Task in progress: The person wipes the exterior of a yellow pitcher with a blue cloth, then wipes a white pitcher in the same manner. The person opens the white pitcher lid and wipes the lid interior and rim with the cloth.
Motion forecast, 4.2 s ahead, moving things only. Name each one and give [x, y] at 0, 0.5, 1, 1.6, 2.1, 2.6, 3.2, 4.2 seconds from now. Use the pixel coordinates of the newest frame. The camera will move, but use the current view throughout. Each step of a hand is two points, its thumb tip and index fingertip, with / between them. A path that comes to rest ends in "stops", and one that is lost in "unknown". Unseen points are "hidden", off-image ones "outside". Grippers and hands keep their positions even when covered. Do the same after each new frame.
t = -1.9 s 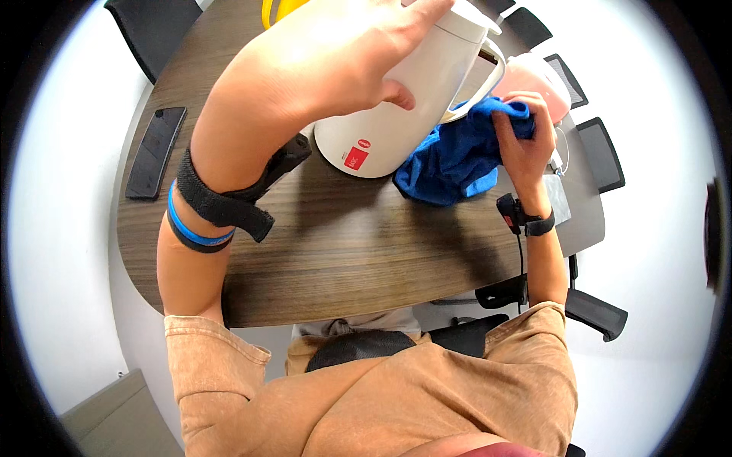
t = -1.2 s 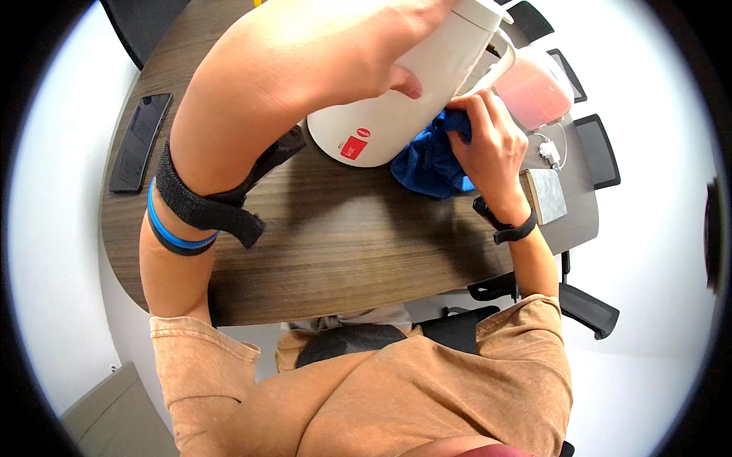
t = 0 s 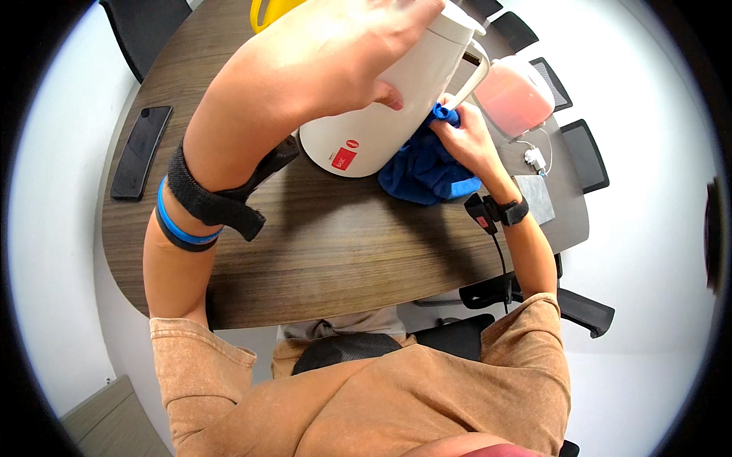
white pitcher: [395, 94] [390, 96] [393, 90] [386, 91] [389, 93] [391, 91] [397, 79] [385, 81]
blue cloth: [427, 167] [428, 167] [430, 168] [429, 169] [430, 173] [430, 166] [444, 148] [446, 113]
left hand: [394, 90]/outside [393, 90]/outside [395, 82]/outside [388, 81]/outside [387, 79]/outside [382, 79]/outside [403, 86]/outside [361, 85]/[351, 32]
right hand: [426, 118]/[428, 117] [430, 126]/[428, 116] [435, 115]/[430, 102] [435, 129]/[431, 108] [441, 133]/[436, 113] [445, 134]/[442, 110] [467, 102]/[461, 84] [454, 66]/[454, 40]

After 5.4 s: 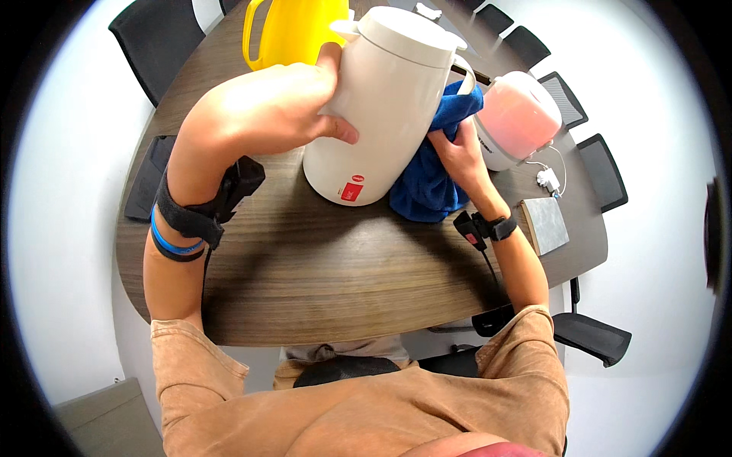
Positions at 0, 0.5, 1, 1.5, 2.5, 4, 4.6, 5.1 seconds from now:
white pitcher: [380, 110] [381, 111] [378, 111] [378, 110] [381, 110] [377, 114] [377, 121] [378, 129]
blue cloth: [432, 166] [439, 159] [447, 150] [434, 164] [428, 172] [451, 152] [418, 201] [479, 124]
left hand: [342, 130]/[331, 50] [349, 129]/[332, 50] [356, 133]/[336, 47] [353, 128]/[336, 43] [362, 128]/[341, 43] [316, 122]/[335, 44] [318, 140]/[333, 61] [336, 140]/[357, 75]
right hand: [425, 127]/[432, 107] [436, 106]/[443, 85] [452, 81]/[460, 58] [431, 118]/[430, 108] [451, 115]/[466, 82] [434, 168]/[477, 104] [408, 204]/[434, 134] [455, 139]/[501, 71]

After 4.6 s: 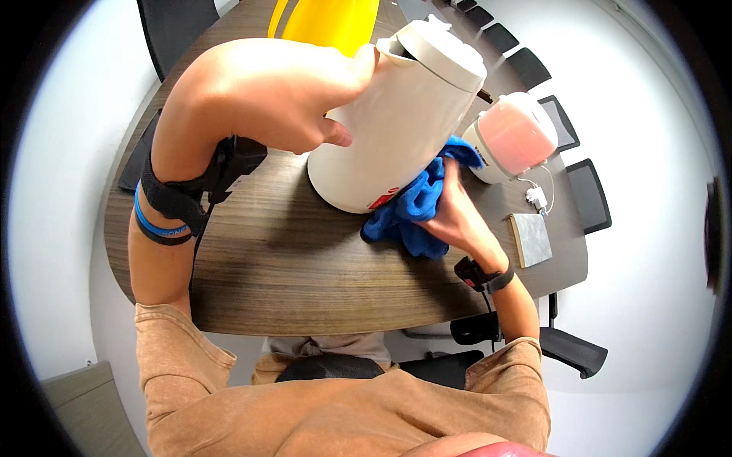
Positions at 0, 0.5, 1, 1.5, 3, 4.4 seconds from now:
blue cloth: [416, 203] [487, 136] [443, 190] [472, 150] [472, 141] [416, 194]
left hand: [335, 130]/[359, 56] [353, 132]/[382, 73] [374, 102]/[368, 74] [363, 123]/[376, 81] [330, 136]/[356, 90] [339, 134]/[319, 76]
right hand: [406, 205]/[439, 141] [463, 146]/[514, 90] [427, 185]/[463, 128] [454, 150]/[485, 106] [431, 162]/[484, 96] [394, 188]/[419, 121]

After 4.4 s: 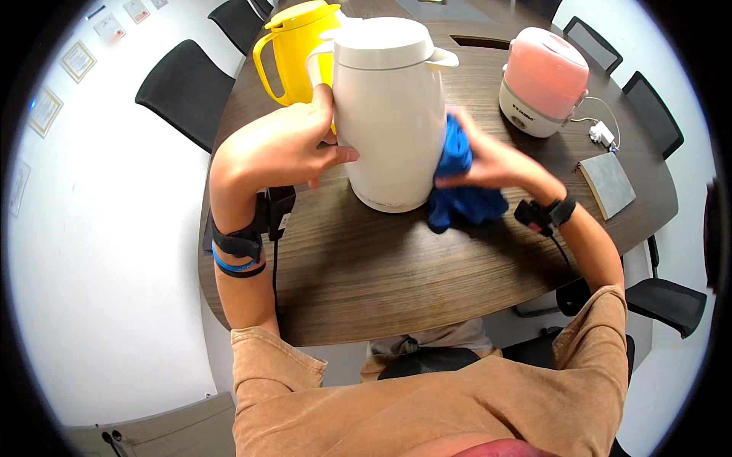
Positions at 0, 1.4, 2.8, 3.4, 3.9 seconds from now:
white pitcher: [389, 114] [404, 117] [416, 117] [424, 113] [416, 118]
blue cloth: [460, 177] [482, 132] [483, 154] [481, 178] [481, 114]
left hand: [356, 152]/[322, 109] [362, 142]/[342, 89] [369, 170]/[384, 99] [376, 120]/[368, 83] [380, 134]/[384, 78]
right hand: [436, 178]/[435, 105] [457, 153]/[481, 59] [464, 171]/[463, 95] [464, 187]/[462, 111] [446, 133]/[479, 36]

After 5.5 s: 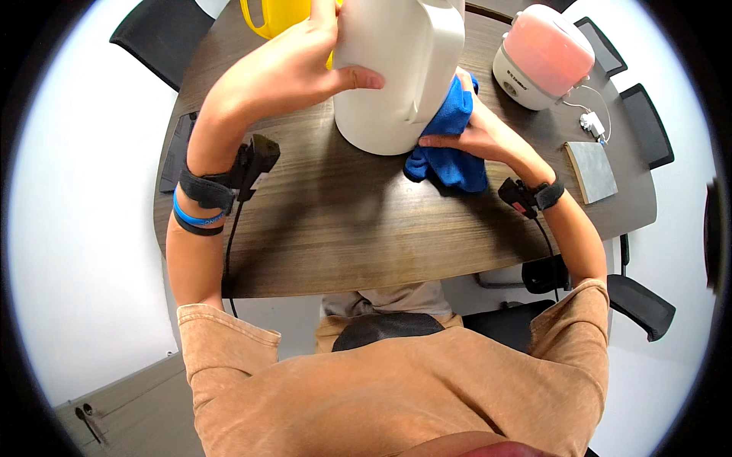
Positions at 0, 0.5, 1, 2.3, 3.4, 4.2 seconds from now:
white pitcher: [396, 66] [404, 70] [423, 57] [429, 54] [387, 57] [383, 58]
blue cloth: [451, 139] [465, 135] [462, 146] [483, 152] [479, 138] [462, 129]
left hand: [384, 82]/[342, 17] [395, 106]/[374, 24] [440, 92]/[372, 22] [442, 84]/[372, 15] [422, 127]/[426, 80] [284, 167]/[336, 114]
right hand: [425, 143]/[439, 59] [444, 128]/[437, 63] [445, 130]/[453, 78] [469, 149]/[468, 91] [454, 127]/[425, 71] [451, 136]/[411, 67]

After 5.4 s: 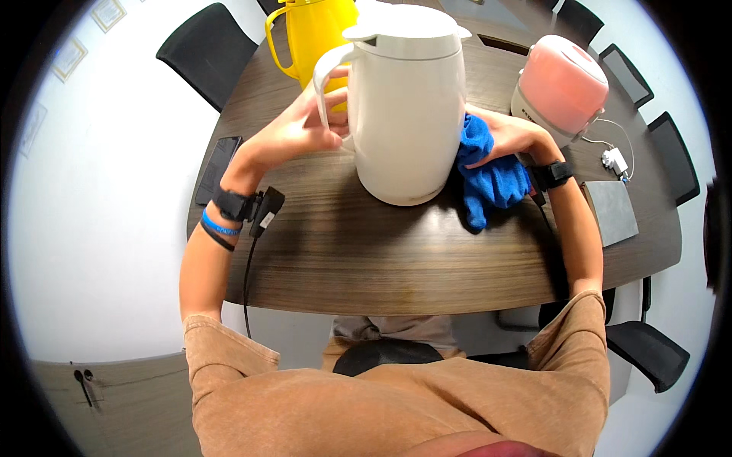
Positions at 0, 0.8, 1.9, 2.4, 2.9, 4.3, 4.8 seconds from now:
white pitcher: [406, 105] [401, 119] [381, 115] [374, 112] [380, 111] [379, 119] [379, 112]
blue cloth: [487, 171] [487, 179] [468, 164] [460, 171] [480, 181] [360, 54] [359, 23]
left hand: [338, 138]/[360, 73] [370, 94]/[377, 83] [330, 125]/[348, 92] [340, 178]/[350, 85] [336, 160]/[366, 86] [356, 165]/[383, 92] [356, 161]/[385, 94]
right hand: [470, 170]/[436, 111] [474, 177]/[438, 124] [450, 160]/[424, 117] [438, 167]/[409, 121] [452, 169]/[434, 139] [340, 71]/[303, 38] [363, 47]/[303, 23]

